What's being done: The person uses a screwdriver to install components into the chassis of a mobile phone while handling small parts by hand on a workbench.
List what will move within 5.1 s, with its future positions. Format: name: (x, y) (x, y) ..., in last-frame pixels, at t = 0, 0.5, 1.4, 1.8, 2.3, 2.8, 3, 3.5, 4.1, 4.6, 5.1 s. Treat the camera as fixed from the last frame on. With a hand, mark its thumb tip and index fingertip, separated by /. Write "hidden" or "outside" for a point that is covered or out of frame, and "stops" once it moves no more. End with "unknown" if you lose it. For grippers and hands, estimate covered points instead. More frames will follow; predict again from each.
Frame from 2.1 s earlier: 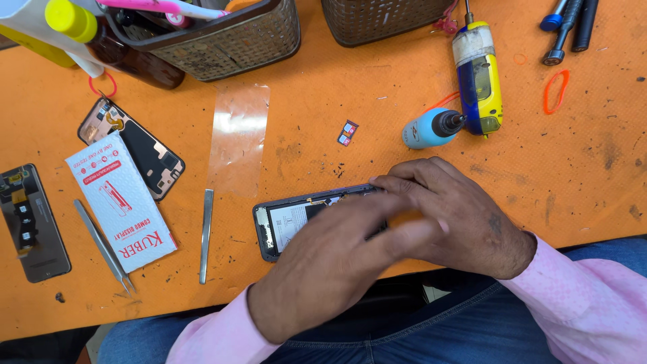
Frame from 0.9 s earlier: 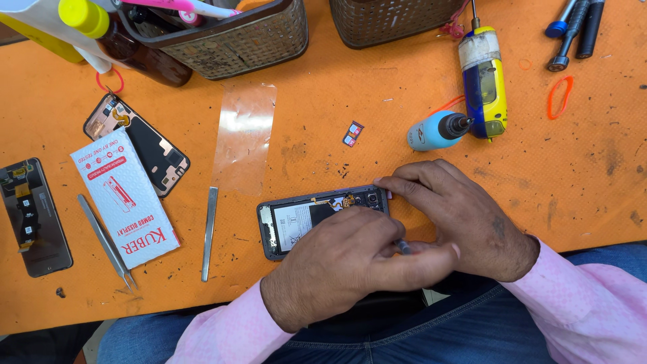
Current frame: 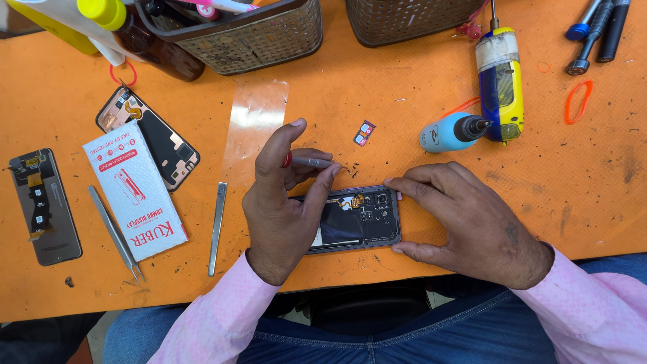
grey precision screwdriver with red cap: (310, 163) (311, 176) (350, 232) (361, 240) (406, 272) (409, 267) (407, 263) (400, 252) (351, 209) (317, 180) (312, 185)
left hand: (333, 172)/(297, 123) (337, 182)/(292, 135) (377, 244)/(344, 191) (383, 247)/(359, 204) (410, 302)/(458, 294) (414, 290)/(462, 278) (409, 267)/(444, 241) (405, 276)/(452, 257) (393, 248)/(399, 218) (337, 187)/(302, 144) (341, 192)/(295, 148)
right hand: (402, 250)/(392, 181) (403, 250)/(392, 181) (399, 251)/(391, 180) (402, 251)/(392, 180) (410, 250)/(392, 182) (411, 252)/(392, 182) (414, 246)/(391, 182) (408, 247)/(392, 182) (405, 248)/(392, 183) (400, 251)/(391, 184) (401, 252)/(392, 183)

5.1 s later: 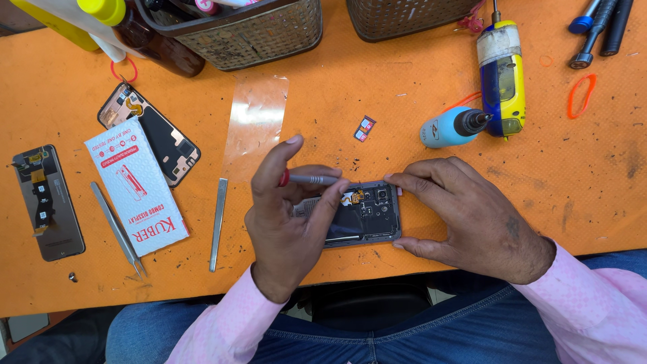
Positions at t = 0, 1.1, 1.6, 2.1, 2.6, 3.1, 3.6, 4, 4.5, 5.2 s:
grey precision screwdriver with red cap: (311, 179) (337, 198) (343, 200) (337, 201) (332, 204) (324, 215) (347, 239) (352, 235) hidden hidden
tiny black screw: hidden hidden hidden hidden hidden (392, 207) (386, 227) (388, 226) hidden hidden
left hand: (341, 186)/(294, 142) (370, 211)/(326, 160) (373, 211)/(331, 163) (369, 213)/(326, 165) (364, 216)/(318, 167) (362, 221)/(303, 181) (379, 242)/(335, 212) (382, 239)/(348, 205) (389, 242)/(379, 219) (388, 230)/(375, 203)
right hand: (402, 246)/(392, 176) (403, 247)/(393, 176) (403, 249)/(392, 184) (401, 242)/(394, 199) (404, 229)/(394, 214) (398, 219)/(406, 201) (392, 233)/(400, 211) (393, 235)/(401, 213) (395, 234)/(398, 210) (396, 251)/(396, 175)

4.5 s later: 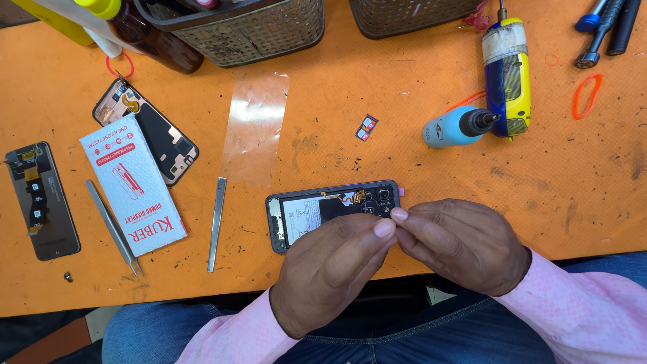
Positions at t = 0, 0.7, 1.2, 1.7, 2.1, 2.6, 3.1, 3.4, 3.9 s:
grey precision screwdriver with red cap: hidden hidden (372, 225) (357, 223) (336, 222) (351, 240) (377, 243) (352, 250) (365, 214)
tiny black screw: hidden hidden hidden hidden (391, 211) (385, 228) hidden hidden hidden
left hand: (391, 244)/(382, 223) (390, 232)/(378, 205) (387, 231)/(368, 205) (376, 228)/(347, 194) (366, 228)/(316, 188) (378, 244)/(331, 211) (393, 248)/(366, 229) (383, 251)/(378, 237) (390, 229)/(377, 212)
right hand: (396, 235)/(400, 212) (397, 253)/(399, 177) (403, 240)/(398, 201) (406, 232)/(391, 213) (400, 220)/(407, 206) (391, 231)/(405, 206) (393, 239)/(401, 210) (392, 233)/(400, 204) (401, 232)/(391, 181)

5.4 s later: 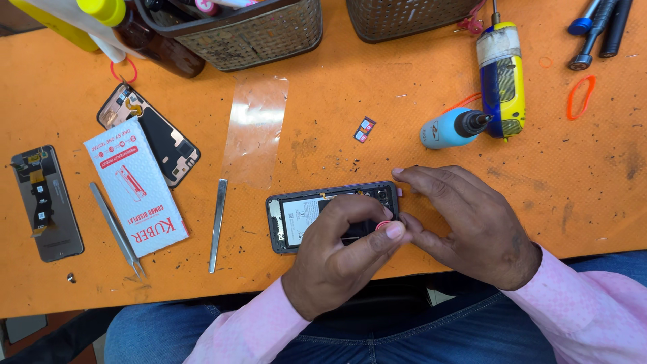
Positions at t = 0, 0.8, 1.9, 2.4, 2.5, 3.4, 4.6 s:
grey precision screwdriver with red cap: (383, 225) (410, 224) (322, 161) (329, 160) (329, 159) (312, 174) (321, 184)
left hand: (408, 240)/(410, 218) (400, 246)/(428, 231) (340, 177)/(292, 148) (344, 172)/(308, 143) (346, 171)/(308, 142) (345, 194)/(281, 144) (350, 203)/(293, 155)

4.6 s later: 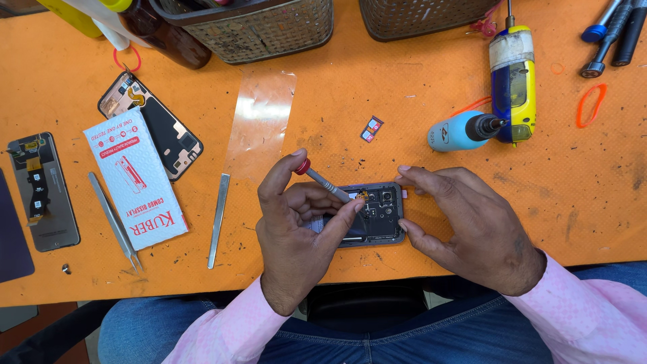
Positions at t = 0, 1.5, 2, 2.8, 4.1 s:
grey precision screwdriver with red cap: (327, 184) (350, 217) (367, 223) (374, 235) (333, 160)
left hand: (356, 205)/(299, 154) (377, 230)/(376, 205) (365, 241)/(379, 229) (368, 246)/(390, 246) (357, 176)/(302, 139)

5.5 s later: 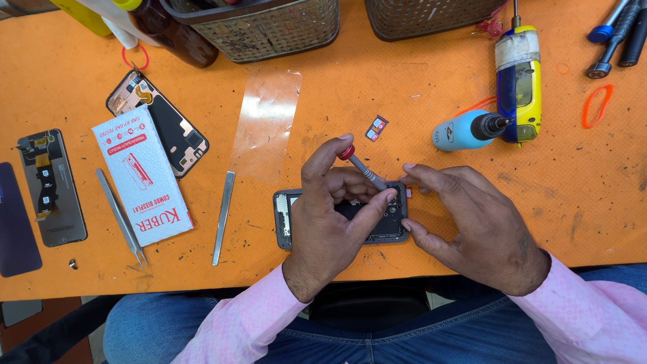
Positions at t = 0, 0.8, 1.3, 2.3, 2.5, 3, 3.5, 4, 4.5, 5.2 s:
grey precision screwdriver with red cap: (366, 172) (368, 175) (362, 181) (391, 197) (409, 209) (415, 198) (423, 205) (414, 195) (415, 200) (337, 148)
left hand: (387, 195)/(344, 142) (389, 197)/(346, 146) (385, 201)/(342, 155) (404, 209)/(380, 183) (406, 239)/(421, 217) (423, 230)/(439, 199) (417, 241)/(437, 213) (418, 234)/(432, 198) (410, 231)/(433, 201) (355, 165)/(310, 128)
right hand: (408, 228)/(409, 164) (413, 228)/(407, 208) (423, 233)/(405, 207) (407, 245)/(416, 197) (411, 241)/(414, 190) (412, 242)/(413, 185) (412, 243)/(411, 185) (410, 242)/(412, 184) (409, 243)/(415, 189) (409, 250)/(435, 208)

